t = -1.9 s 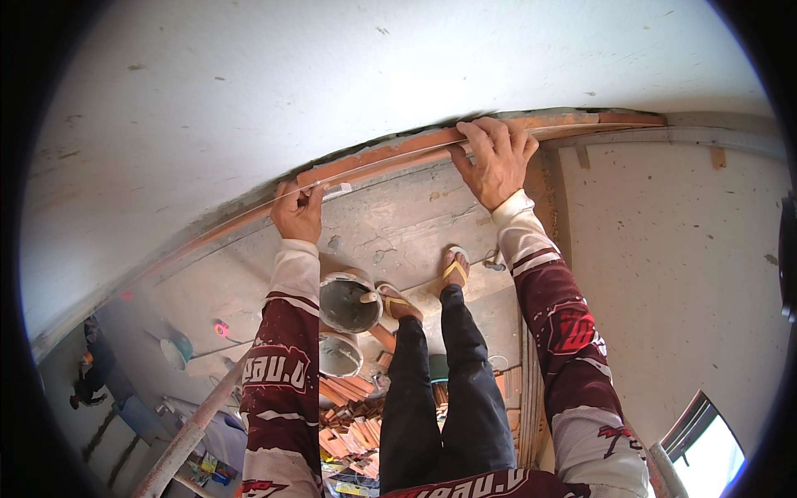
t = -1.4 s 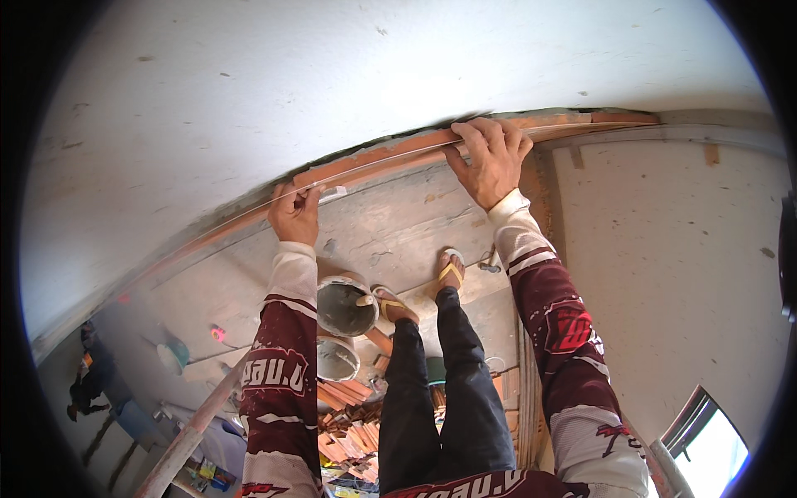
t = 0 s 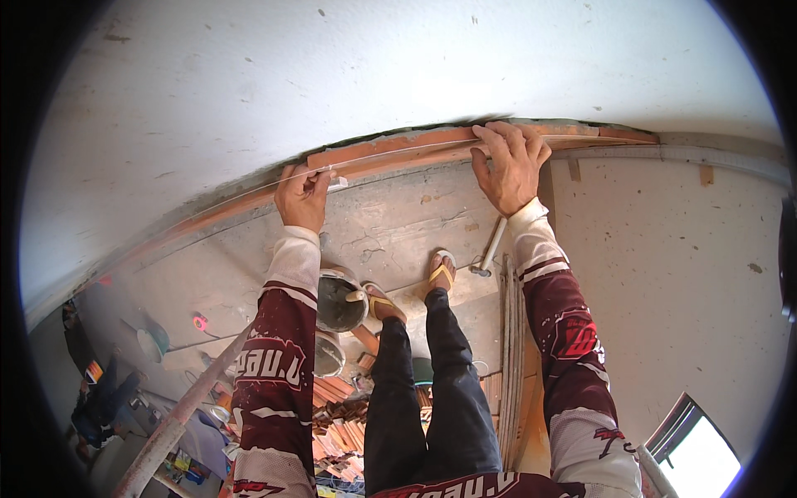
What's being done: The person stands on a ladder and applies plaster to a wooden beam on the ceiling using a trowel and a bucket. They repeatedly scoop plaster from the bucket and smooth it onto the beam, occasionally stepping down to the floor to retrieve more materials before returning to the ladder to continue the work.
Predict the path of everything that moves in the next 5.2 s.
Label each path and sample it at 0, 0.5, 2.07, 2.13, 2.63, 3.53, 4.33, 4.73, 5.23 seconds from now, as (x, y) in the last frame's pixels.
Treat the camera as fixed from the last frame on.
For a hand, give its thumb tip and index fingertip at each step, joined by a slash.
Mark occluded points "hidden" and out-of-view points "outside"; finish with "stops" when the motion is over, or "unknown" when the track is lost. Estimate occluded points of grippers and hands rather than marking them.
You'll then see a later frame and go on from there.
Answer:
white mortar bucket: (327, 355) (327, 355) (327, 355) (327, 355) (327, 355) (327, 355) (356, 424) (361, 416) (362, 396)
green-handled trowel: hidden hidden (301, 339) (301, 339) (301, 339) (301, 339) (395, 344) (420, 311) (396, 324)
left hand: (329, 174)/(320, 171) (328, 196)/(315, 187) (444, 402)/(452, 404) (453, 399)/(464, 400) (446, 385)/(458, 378) (344, 323)/(355, 311) (386, 433)/(384, 433) (386, 424)/(379, 425) (365, 413)/(351, 411)
right hand: (484, 153)/(478, 129) (477, 201)/(486, 173) (540, 307)/(542, 288) (534, 303)/(539, 292) (423, 297)/(437, 295) (487, 351)/(475, 302) (385, 390)/(373, 383) (406, 349)/(407, 339) (406, 378)/(398, 362)

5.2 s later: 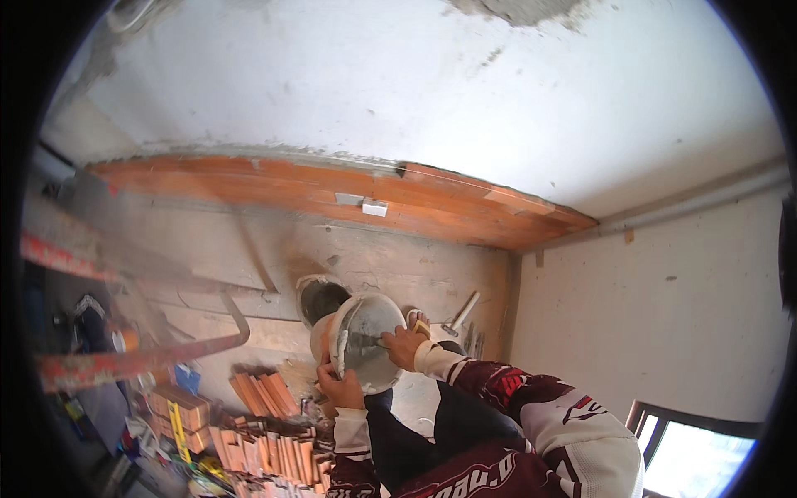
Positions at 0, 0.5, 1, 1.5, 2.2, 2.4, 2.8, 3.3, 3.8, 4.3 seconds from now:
white mortar bucket: (361, 342) (414, 321) (458, 291) (476, 281) (477, 281) (485, 274) (483, 263) (469, 249) (464, 249) (464, 261)
green-handled trowel: (376, 341) (410, 326) (406, 327) (411, 321) (436, 310) (450, 306) (464, 295) (474, 266) (481, 221) (484, 217)
left hand: (349, 371)/(338, 364) (384, 346)/(379, 336) (426, 317)/(424, 304) (446, 305)/(444, 293) (440, 295)/(436, 287) (447, 288)/(444, 282) (444, 281)/(440, 274) (433, 277)/(428, 272) (428, 280)/(422, 272) (428, 291)/(422, 282)
right hand: (394, 353)/(389, 339) (432, 332)/(435, 321) (445, 315)/(444, 303) (451, 309)/(449, 298) (477, 306)/(480, 294) (491, 302)/(494, 289) (501, 292)/(504, 278) (505, 258)/(508, 245) (510, 212)/(511, 205) (520, 204)/(518, 205)

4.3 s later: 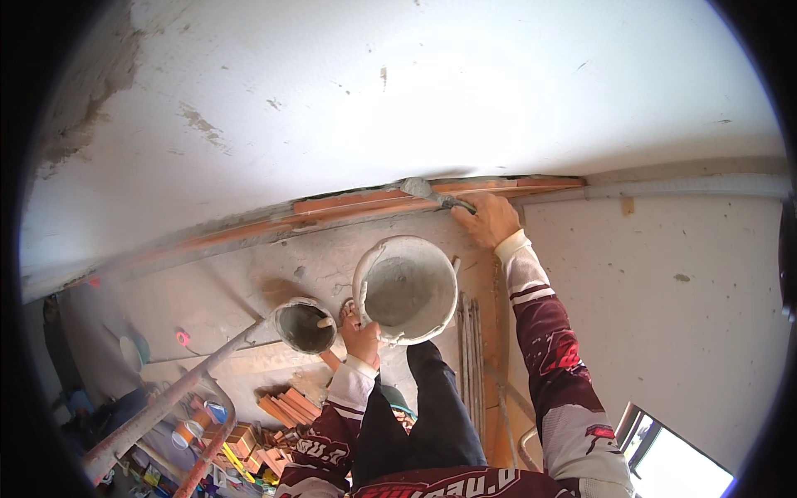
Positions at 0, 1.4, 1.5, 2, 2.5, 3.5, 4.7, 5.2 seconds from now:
white mortar bucket: (406, 289) (412, 303) (412, 303) (422, 295) (431, 292) (402, 284) (354, 334) (358, 325)
green-handled trowel: (436, 197) (531, 184) (531, 186) (535, 198) (446, 278) (407, 287) (427, 194) (383, 195)
left hand: (376, 326)/(369, 315) (384, 338)/(374, 327) (384, 339)/(374, 327) (394, 329)/(387, 316) (408, 326)/(398, 315) (372, 324)/(361, 312) (336, 371)/(327, 365) (341, 366)/(332, 358)
right hand: (460, 209)/(461, 202) (548, 194)/(551, 192) (549, 194)/(553, 191) (549, 219)/(551, 208) (466, 290)/(461, 281) (428, 305)/(426, 284) (448, 206)/(448, 194) (405, 203)/(405, 199)

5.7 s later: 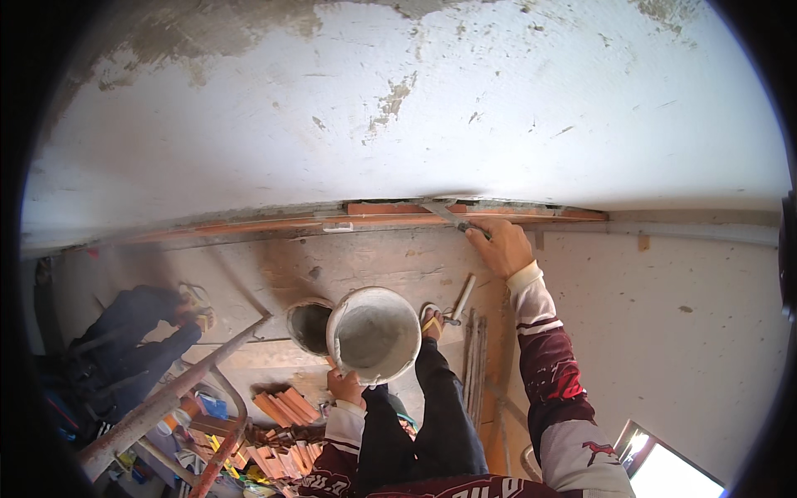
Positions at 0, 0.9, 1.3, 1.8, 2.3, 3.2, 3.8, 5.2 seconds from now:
white mortar bucket: (374, 335) (401, 326) (432, 319) (448, 320) (447, 315) (416, 337) (404, 336) (418, 340)
green-handled trowel: (453, 218) (484, 227) (447, 309) (442, 316) (441, 317) (482, 221) (497, 216) (471, 227)
left hand: (356, 372)/(346, 364) (380, 362)/(369, 351) (400, 355)/(395, 346) (418, 356)/(414, 348) (412, 351)/(406, 340) (390, 375)/(382, 362) (379, 376)/(370, 367) (394, 377)/(383, 368)
right hand: (473, 229)/(471, 219) (492, 251)/(493, 240) (465, 317)/(463, 312) (449, 323)/(449, 311) (457, 330)/(457, 316) (499, 238)/(498, 229) (516, 229)/(513, 221) (481, 253)/(488, 240)

